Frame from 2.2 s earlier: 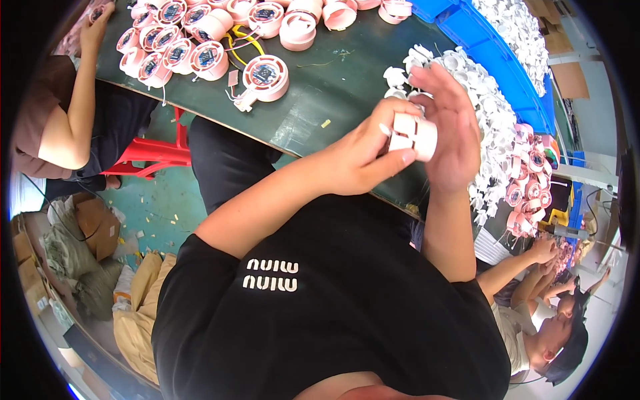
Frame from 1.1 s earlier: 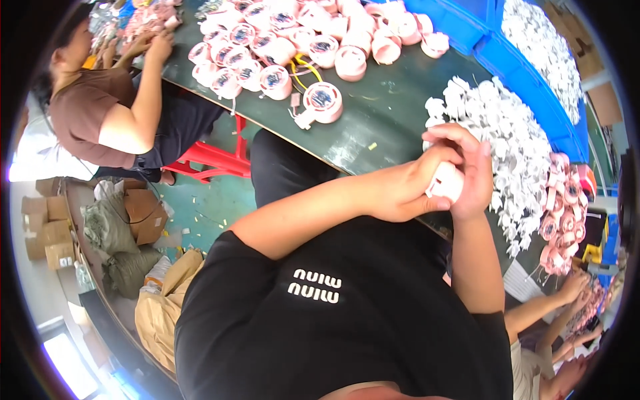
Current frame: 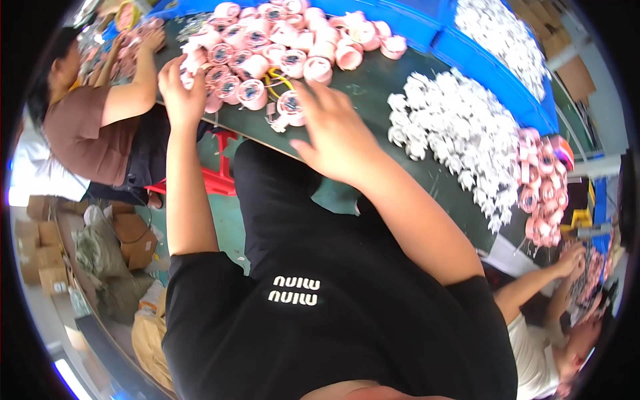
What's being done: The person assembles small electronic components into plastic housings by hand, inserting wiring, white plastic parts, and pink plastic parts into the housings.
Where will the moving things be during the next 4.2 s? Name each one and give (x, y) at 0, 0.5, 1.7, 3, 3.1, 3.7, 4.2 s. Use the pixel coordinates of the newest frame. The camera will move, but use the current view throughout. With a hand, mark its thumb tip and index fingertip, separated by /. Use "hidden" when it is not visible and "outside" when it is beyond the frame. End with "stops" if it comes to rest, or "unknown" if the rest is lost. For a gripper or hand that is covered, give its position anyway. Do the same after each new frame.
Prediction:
pink housing with circuit board: (292, 107) (365, 141) (517, 247) (520, 252) stops
pink motor housing with wire: hidden hidden hidden (380, 139) (381, 144) (389, 151) (380, 148)
white plastic fan blade: hidden hidden hidden (425, 144) (419, 147) (409, 149) (398, 144)
left hand: (200, 70)/(188, 55) (319, 151)/(327, 137) (363, 146)/(374, 141) (369, 132)/(386, 117) (380, 146)/(392, 126) (402, 165)/(396, 131) (394, 159)/(386, 130)
right hand: (305, 141)/(304, 87) (360, 159)/(361, 115) (539, 217)/(552, 221) (415, 156)/(424, 135) (413, 155)/(418, 130) (400, 161)/(406, 133) (402, 166)/(400, 146)

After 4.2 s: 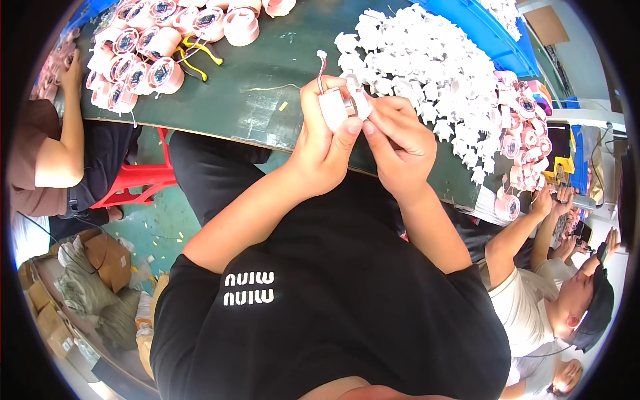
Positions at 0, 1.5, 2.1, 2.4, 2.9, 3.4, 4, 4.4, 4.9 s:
pink motor housing with wire: (335, 107) (249, 81) (253, 78) (295, 72) (324, 79) (325, 81) (353, 113) (368, 121) (105, 49)
white plastic fan blade: (358, 98) (269, 76) (273, 71) (316, 65) hidden hidden hidden hidden hidden
pink ring cover: hidden (321, 4) (320, 3) (346, 58) (351, 67) (349, 71) (377, 112) (387, 121) (110, 44)
left hand: (356, 119)/(340, 83) (241, 77)/(261, 56) (254, 79)/(267, 54) (317, 82)/(295, 36) (346, 102)/(328, 49) (348, 105)/(329, 49) (370, 133)/(370, 83) (377, 141)/(378, 84) (131, 39)/(111, 26)
right hand: (366, 125)/(362, 102) (316, 6)/outside (315, 27)/outside (326, 78)/(332, 27) (341, 84)/(338, 44) (346, 82)/(339, 45) (407, 35)/(339, 32) (405, 47)/(331, 48) (511, 111)/(513, 108)

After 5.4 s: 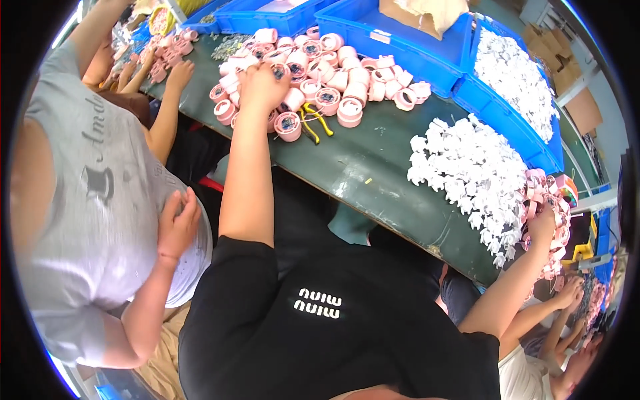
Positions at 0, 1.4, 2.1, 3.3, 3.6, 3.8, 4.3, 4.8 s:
pink motor housing with wire: hidden (423, 173) (432, 180) (434, 179) (407, 163) (388, 155) (391, 154) (403, 158)
white plastic fan blade: hidden hidden (450, 184) (442, 182) (419, 159) (398, 150) (403, 150) hidden
pink ring cover: hidden hidden hidden hidden hidden hidden (421, 125) (419, 166)
left hand: (289, 75)/(268, 62) (412, 168)/(431, 156) (437, 193)/(442, 163) (441, 200)/(434, 162) (415, 173)/(411, 147) (391, 156)/(392, 138) (387, 152)/(399, 141) (393, 156)/(407, 141)
right hand: (535, 214)/(544, 205) (486, 151)/(480, 146) (458, 168)/(441, 140) (463, 189)/(446, 126) (432, 152)/(410, 114) (412, 104)/(398, 83) (420, 124)/(416, 111) (418, 171)/(419, 139)

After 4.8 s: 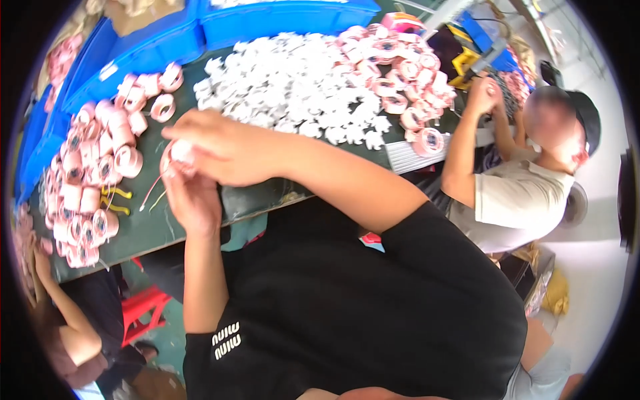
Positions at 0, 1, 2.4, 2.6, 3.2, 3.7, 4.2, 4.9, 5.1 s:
pink motor housing with wire: (182, 155) (206, 153) (250, 174) (249, 171) (47, 181) hidden hidden hidden hidden
pink ring cover: (192, 150) (217, 135) (264, 162) (260, 161) (48, 176) hidden hidden hidden hidden
pink motor housing with wire: hidden hidden hidden hidden hidden hidden (373, 58) (166, 152) (164, 155)
left hand: (165, 166)/(178, 135) (228, 157)/(202, 128) (277, 183)/(247, 143) (277, 180)/(244, 139) (42, 178)/(38, 177) (99, 150)/(103, 144) (215, 161)/(222, 161) (157, 161)/(151, 131) (145, 164)/(164, 135)
right hand: (196, 155)/(170, 129) (222, 145)/(205, 125) (245, 87)/(200, 125) (248, 95)/(203, 133) (219, 133)/(208, 127) (328, 59)/(333, 44) (368, 62)/(385, 60) (230, 103)/(215, 98) (243, 114)/(226, 110)

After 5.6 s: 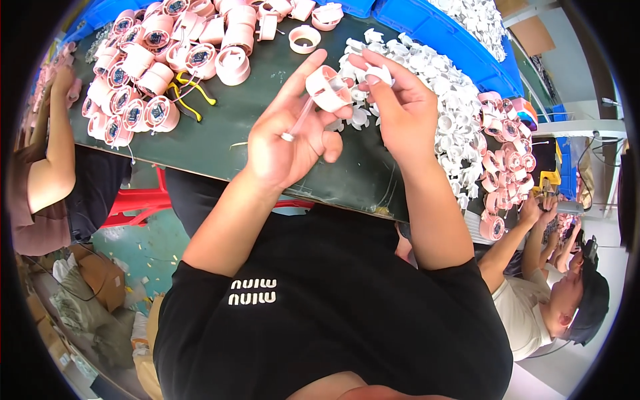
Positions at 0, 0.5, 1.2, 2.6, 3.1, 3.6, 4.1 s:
pink motor housing with wire: (328, 89) (325, 98) (321, 97) (277, 86) (337, 109) (341, 117) (339, 117)
white plastic fan blade: (377, 77) (353, 84) (341, 85) (291, 75) (354, 101) hidden hidden
pink ring cover: (304, 39) (304, 39) (304, 39) (310, 55) (371, 100) (365, 110) (361, 111)
left hand: (311, 101)/(332, 55) (352, 121)/(329, 62) (350, 118)/(326, 64) (301, 90)/(276, 63) (357, 127)/(347, 83) (358, 134)/(355, 87) (356, 134)/(352, 86)
right hand: (369, 79)/(362, 53) (365, 85)/(347, 62) (353, 98)/(338, 65) (322, 65)/(308, 37) (369, 123)/(360, 79) (371, 129)/(360, 87) (367, 133)/(356, 87)

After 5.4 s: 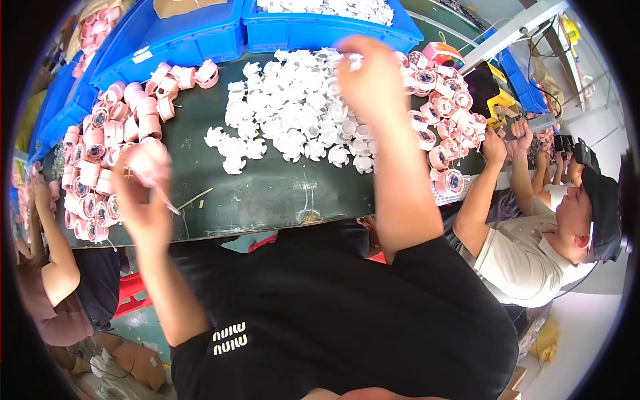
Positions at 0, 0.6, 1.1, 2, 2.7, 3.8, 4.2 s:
pink motor housing with wire: (146, 165) (68, 161) hidden hidden hidden hidden hidden
pink ring cover: (153, 157) (68, 152) hidden hidden hidden hidden hidden
pink motor housing with wire: hidden (402, 69) (229, 142) (204, 153) (206, 154) (178, 150) (190, 149)
white plastic fan blade: hidden hidden hidden (221, 141) (217, 138) (182, 137) (194, 135)
pink ring cover: (206, 74) (206, 74) (206, 74) (206, 74) (206, 74) (206, 73) (200, 98)
left hand: (161, 170)/(134, 144) (79, 162)/(71, 147) (247, 144)/(211, 104) (209, 158)/(202, 129) (221, 155)/(199, 132) (178, 148)/(173, 132) (202, 148)/(181, 128)
right hand: (347, 63)/(348, 54) (401, 68)/(401, 65) (236, 116)/(219, 119) (227, 148)/(207, 129) (226, 149)/(212, 125) (209, 68)/(226, 46) (210, 106)/(211, 70)

